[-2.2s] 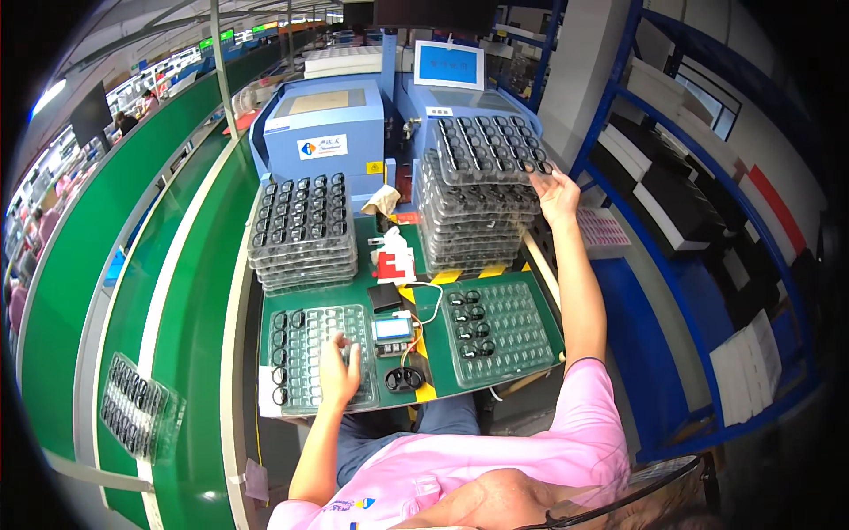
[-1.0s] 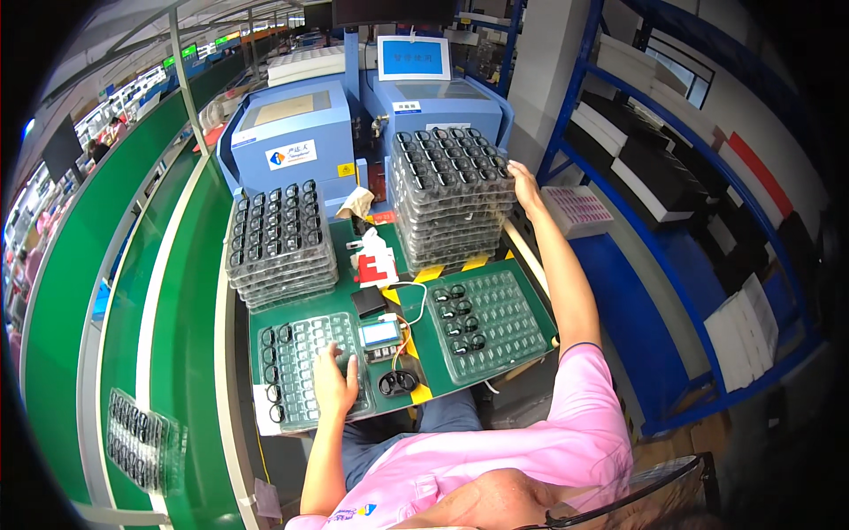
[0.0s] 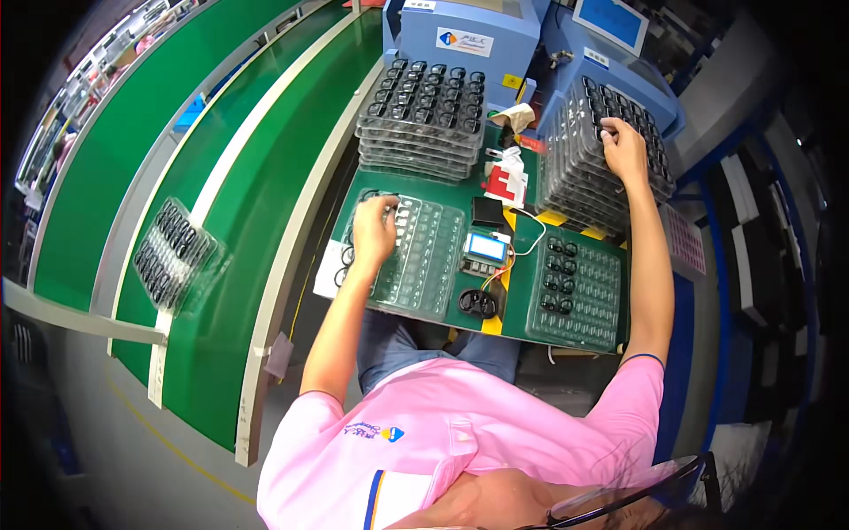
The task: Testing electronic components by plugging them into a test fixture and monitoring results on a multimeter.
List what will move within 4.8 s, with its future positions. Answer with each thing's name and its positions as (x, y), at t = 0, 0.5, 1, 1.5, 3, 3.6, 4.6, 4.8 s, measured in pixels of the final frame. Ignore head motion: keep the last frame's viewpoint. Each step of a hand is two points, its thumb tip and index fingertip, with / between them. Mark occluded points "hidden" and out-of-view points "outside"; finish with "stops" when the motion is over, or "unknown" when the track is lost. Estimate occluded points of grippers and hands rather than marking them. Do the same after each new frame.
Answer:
black ear-hook earbud: (390, 207) (388, 205) (460, 272) (470, 293) (466, 302) (495, 303) (548, 322) (548, 322)
black ear-hook earbud: (606, 130) (603, 162) (491, 300) (490, 305) (485, 307) (561, 322) stops
left hand: (390, 212)/(393, 201) (378, 206)/(383, 195) (449, 267)/(453, 263) (457, 296)/(463, 282) (464, 318)/(470, 297) (488, 312)/(499, 294) (405, 268)/(412, 257) (330, 273)/(335, 260)
right hand: (604, 131)/(603, 121) (609, 165)/(606, 157) (493, 301)/(489, 291) (490, 309)/(489, 294) (477, 305)/(484, 300) (555, 333)/(559, 324) (568, 341)/(569, 333) (585, 335)/(587, 326)

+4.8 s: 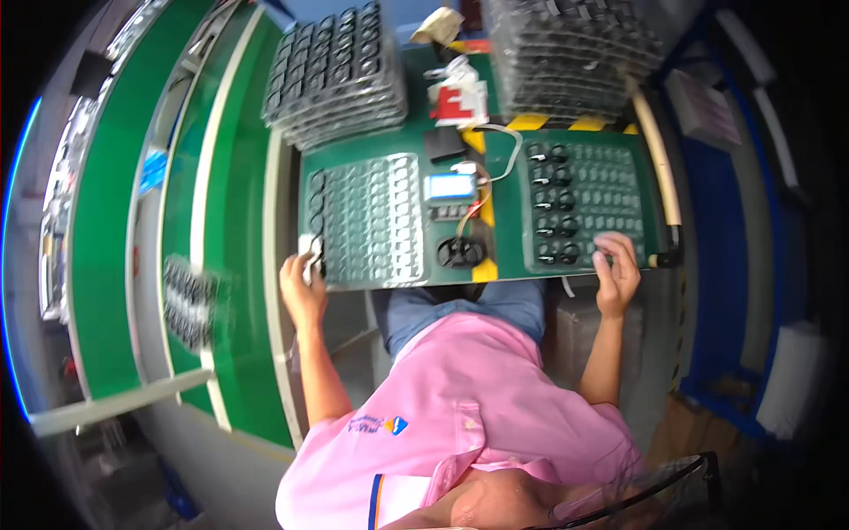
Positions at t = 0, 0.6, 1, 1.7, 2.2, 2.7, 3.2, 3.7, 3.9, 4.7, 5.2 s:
black ear-hook earbud: (317, 268) (314, 277) (331, 273) (423, 256) (473, 246) (466, 250) (459, 254) (451, 258) (445, 256) (416, 286) (413, 299)
black ear-hook earbud: hidden (558, 2) (534, 87) (478, 244) hidden hidden hidden (475, 254) (481, 251) (468, 283) (455, 297)
left hand: (311, 268)/(310, 255) (315, 277)/(312, 268) (340, 267)/(336, 260) (418, 255)/(422, 247) (465, 250)/(461, 236) (476, 264)/(467, 237) (470, 271)/(466, 242) (461, 269)/(458, 244) (458, 267)/(456, 247) (401, 292)/(413, 256) (394, 304)/(406, 276)
right hand: (598, 255)/(598, 243) (571, 5)/outside outside (486, 240)/(489, 232) (498, 240)/(497, 228) (479, 232)/(478, 220) (478, 244)/(474, 237) (467, 251)/(470, 241) (475, 255)/(482, 242) (487, 286)/(476, 261) (474, 303)/(464, 272)

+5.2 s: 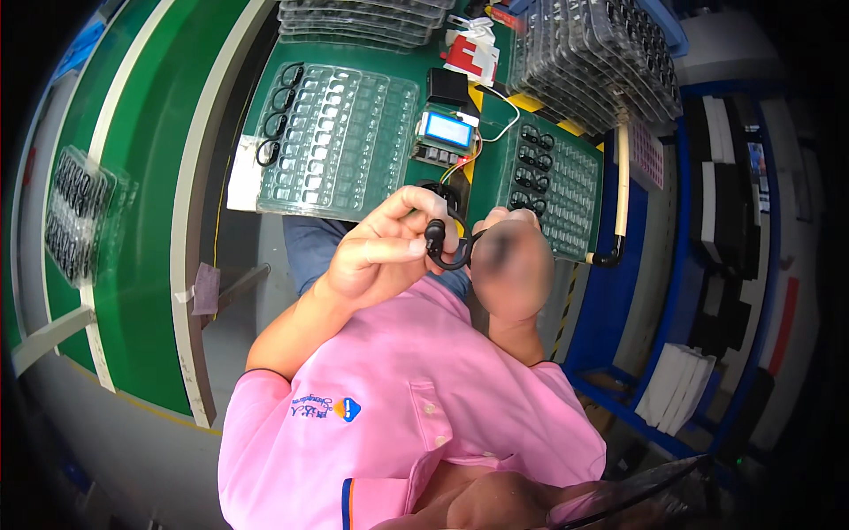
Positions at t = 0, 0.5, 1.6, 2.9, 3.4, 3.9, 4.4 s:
black ear-hook earbud: (444, 241) (447, 247) (536, 149) (574, 158) stops
black ear-hook earbud: (488, 249) (489, 257) (581, 165) (588, 169) stops
black ear-hook earbud: (268, 151) (268, 151) (268, 151) (267, 149) (260, 156) (259, 161) (325, 171)
black ear-hook earbud: hidden hidden hidden hidden hidden (651, 69) (630, 93)
left hand: (412, 242)/(429, 211) (413, 247)/(438, 214) (533, 154)/(546, 143) (266, 141)/(264, 136) (255, 156)/(257, 144) (247, 157)/(248, 148) (311, 165)/(317, 157)
right hand: (517, 260)/(501, 225) (515, 268)/(499, 232) (576, 166)/(578, 160) (589, 172)/(589, 166) (616, 150)/(623, 142) (649, 64)/(651, 59) (637, 91)/(639, 87)

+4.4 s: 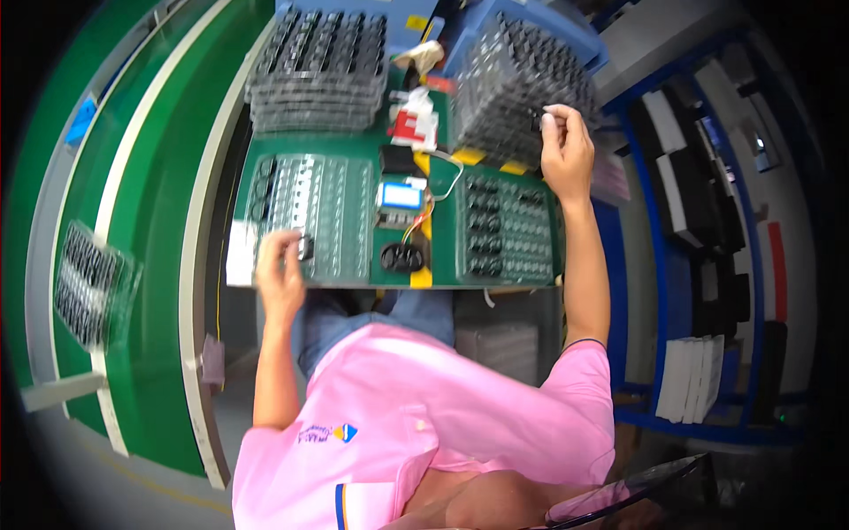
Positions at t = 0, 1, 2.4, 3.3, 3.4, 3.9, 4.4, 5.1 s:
black ear-hook earbud: (304, 248) (391, 257) (386, 261) (415, 278) (414, 280) (427, 283) (412, 244) (521, 208)
black ear-hook earbud: (541, 119) (417, 248) (415, 252) (462, 259) (460, 263) (484, 267) (563, 216) (555, 219)
left hand: (292, 244)/(296, 237) (395, 265)/(397, 244) (393, 271)/(395, 252) (391, 290)/(402, 255) (390, 293)/(403, 260) (398, 299)/(417, 258) (393, 250)/(393, 227) (508, 216)/(519, 205)
right hand: (547, 115)/(548, 111) (416, 250)/(410, 241) (406, 263)/(413, 256) (472, 281)/(455, 259) (472, 285)/(455, 263) (488, 288)/(470, 271) (539, 218)/(544, 211) (530, 223)/(530, 215)

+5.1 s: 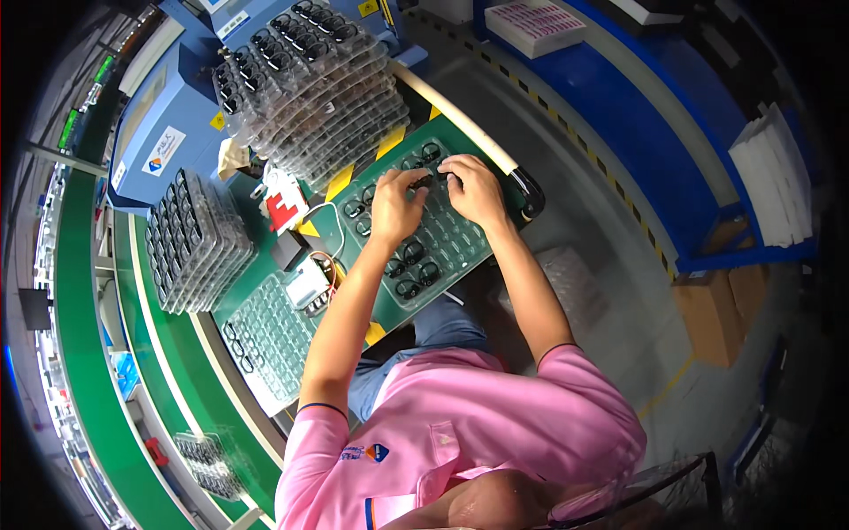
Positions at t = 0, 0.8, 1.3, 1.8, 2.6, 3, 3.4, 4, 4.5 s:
black ear-hook earbud: (247, 364) (247, 364) (247, 364) (246, 364) (243, 365) (277, 353) (319, 344) (326, 339) (329, 339)
black ear-hook earbud: hidden hidden hidden (355, 36) (300, 127) (346, 280) (359, 315) (350, 318) (349, 322)
left hand: (423, 192)/(423, 173) (246, 344)/(243, 344) (253, 359)/(245, 351) (252, 357)/(246, 350) (254, 362)/(243, 351) (281, 343)/(279, 337) (327, 336)/(326, 329) (353, 335)/(337, 317) (357, 335)/(340, 319)
right hand: (453, 176)/(445, 170) (455, 168)/(445, 164) (470, 160)/(461, 154) (367, 38)/(359, 28) (298, 128)/(298, 121) (350, 274)/(347, 268) (362, 308)/(353, 300) (352, 319)/(348, 310) (350, 319)/(349, 313)

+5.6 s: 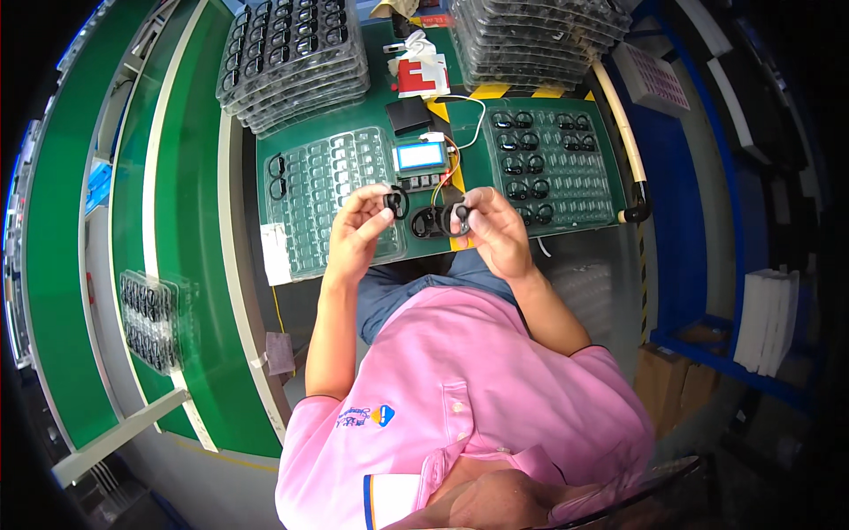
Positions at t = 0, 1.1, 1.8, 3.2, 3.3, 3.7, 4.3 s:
black ear-hook earbud: (395, 203) (430, 261) (439, 219) (579, 165) stops
black ear-hook earbud: (455, 219) (476, 267) (579, 171) (586, 167) (590, 166) stops
left hand: (389, 215)/(386, 190) (405, 271)/(421, 229) (431, 232)/(432, 204) (342, 157)/(340, 154) (282, 173)/(280, 170) (270, 187)/(267, 177) (269, 185)/(265, 179)
right hand: (471, 214)/(463, 201) (499, 263)/(483, 247) (574, 174)/(577, 166) (592, 177)/(589, 164) (595, 177)/(592, 163) (601, 173)/(597, 162) (635, 17)/(632, 1)

